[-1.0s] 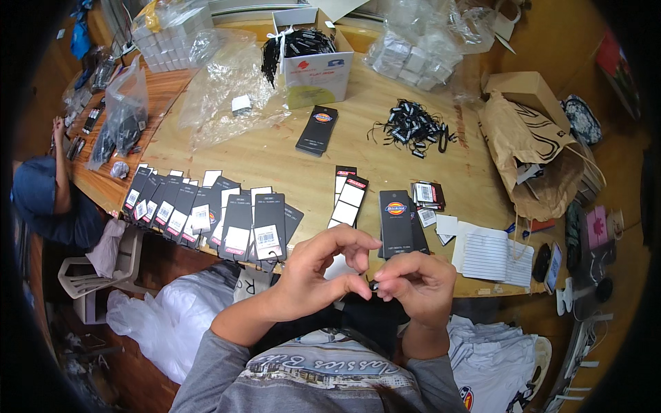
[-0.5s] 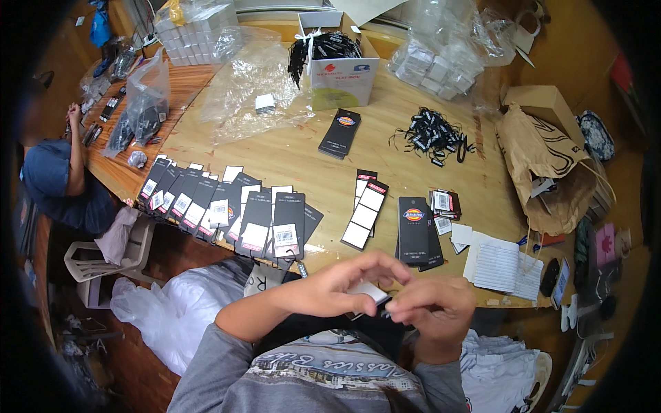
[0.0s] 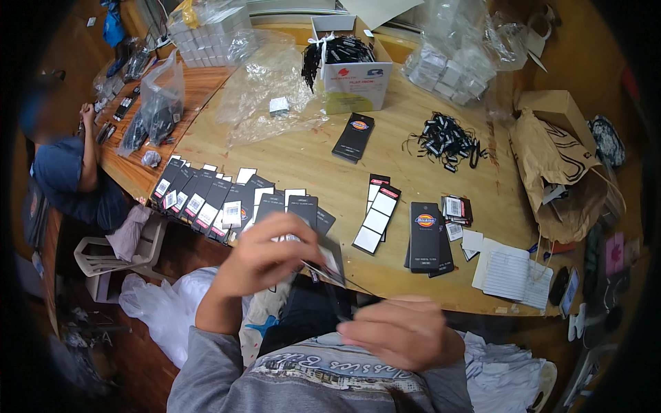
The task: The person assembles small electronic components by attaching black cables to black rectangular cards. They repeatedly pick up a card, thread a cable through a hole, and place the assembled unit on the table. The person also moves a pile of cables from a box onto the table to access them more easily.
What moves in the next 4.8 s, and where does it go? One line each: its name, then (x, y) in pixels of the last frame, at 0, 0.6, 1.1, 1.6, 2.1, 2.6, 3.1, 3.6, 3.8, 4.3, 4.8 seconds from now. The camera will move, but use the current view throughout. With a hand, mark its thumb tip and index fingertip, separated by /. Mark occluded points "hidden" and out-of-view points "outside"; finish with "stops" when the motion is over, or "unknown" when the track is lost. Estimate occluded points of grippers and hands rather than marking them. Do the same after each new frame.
bundle of black tags with barcode label and cord: (322, 263) (299, 219) (290, 207) stops
long tag with white panels and red header: (377, 219) (377, 219) (379, 218) (396, 233) (388, 245) (391, 234) (383, 236) (417, 245) (409, 244) (390, 240) (373, 236)
black Dickies logo tag: (424, 234) (424, 234) (426, 233) (423, 246) (398, 265) (408, 264) (398, 271) (426, 268) (435, 274) (396, 289) (390, 267)
small barcode tag with red stripe: (472, 241) (472, 241) (472, 241) (472, 241) (471, 242) (404, 243) (394, 250) (426, 254) (442, 263) (405, 276) (388, 240)
black cord with plastic fastener: hidden hidden hidden hidden hidden hidden (456, 162) (480, 194) (447, 219) (506, 203) (399, 251)
left hand: (303, 264)/(318, 257) (308, 227)/(320, 207) (372, 230)/(390, 178) (394, 219)/(396, 205) (388, 235)/(383, 233) (396, 239)/(386, 236) (385, 244)/(382, 235) (416, 244)/(420, 235) (429, 256)/(437, 246) (391, 266)/(390, 260) (384, 248)/(382, 224)
right hand: (349, 342)/(347, 328) (448, 248)/(445, 241) (425, 254)/(428, 200) (429, 230)/(435, 213) (474, 250)/(478, 236) (430, 223)/(433, 221) (461, 160)/(463, 160) (489, 179)/(484, 172) (457, 219)/(453, 207) (514, 216)/(498, 215) (397, 258)/(400, 251)

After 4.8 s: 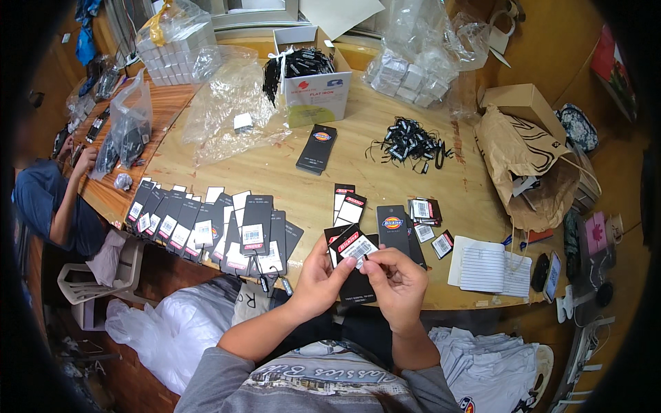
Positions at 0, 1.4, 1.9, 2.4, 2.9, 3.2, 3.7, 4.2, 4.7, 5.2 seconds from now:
long tag with white panels and red header: (339, 246) (354, 268) (357, 262) (344, 260) (347, 274) (348, 275) (334, 250) (352, 274) (363, 274) (349, 275)
black Dickies logo tag: (357, 275) (358, 267) (360, 262) (351, 261) (354, 272) (355, 273) (356, 272) (363, 272) (367, 273) (355, 273)
small barcode tag with red stripe: (355, 248) (363, 264) (365, 259) (367, 264) (373, 265) (373, 266) (374, 265) (373, 267) (373, 268) (360, 269)
black cord with plastic fastener: (367, 258) hidden (370, 276) (372, 267) (375, 266) (376, 266) (373, 267) (367, 274) (361, 282) (355, 289)
left hand: (352, 256)/(348, 233) (347, 272)/(358, 253) (345, 267)/(360, 250) (346, 267)/(349, 245) (351, 276)/(355, 259) (350, 279)/(358, 262) (333, 261)/(345, 248) (338, 274)/(350, 262) (338, 281)/(358, 266) (345, 279)/(347, 267)
right hand: (365, 265)/(368, 258) (369, 260)/(378, 259) (372, 253)/(378, 254) (368, 270)/(377, 265) (370, 273)/(377, 270) (371, 274)/(379, 273) (365, 273)/(376, 271) (363, 276)/(374, 273) (367, 277)/(377, 275) (359, 274)/(368, 271)

